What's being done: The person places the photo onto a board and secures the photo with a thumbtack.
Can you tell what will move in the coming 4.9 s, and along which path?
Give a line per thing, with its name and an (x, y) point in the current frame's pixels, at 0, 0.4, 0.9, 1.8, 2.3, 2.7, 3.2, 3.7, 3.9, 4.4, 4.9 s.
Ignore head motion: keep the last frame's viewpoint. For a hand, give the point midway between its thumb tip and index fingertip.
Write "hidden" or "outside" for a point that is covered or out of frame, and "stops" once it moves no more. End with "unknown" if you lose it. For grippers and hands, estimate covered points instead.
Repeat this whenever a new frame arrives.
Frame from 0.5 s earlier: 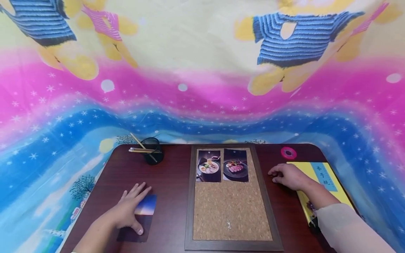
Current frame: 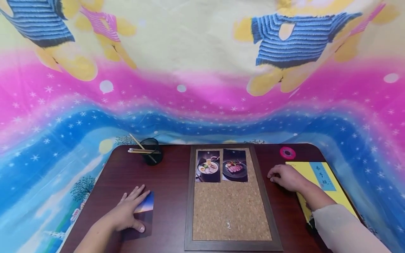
sunset landscape photo: (139, 214) (140, 211) (141, 210) (145, 207) (152, 202) (161, 199) (173, 195) (184, 194) (189, 195) (202, 197) (213, 201)
left hand: (150, 210) (150, 209) (149, 212) (151, 206) (158, 201) (167, 197) (179, 194) (190, 194) (195, 194) (208, 196) (220, 201)
right hand: (272, 179) (273, 181) (275, 180) (279, 179) (278, 179) (277, 180) (271, 182) (265, 183) (263, 183) (256, 184) (250, 185)

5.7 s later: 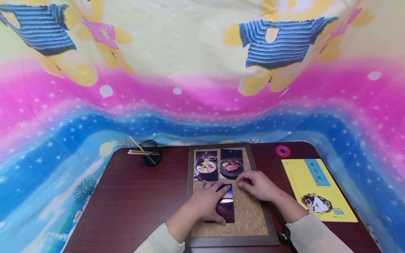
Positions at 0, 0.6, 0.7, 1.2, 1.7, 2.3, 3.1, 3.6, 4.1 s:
left hand: (231, 204) (233, 206) (232, 206) (223, 205) stops
right hand: (240, 184) (235, 185) (234, 185) (228, 185) (223, 186) stops

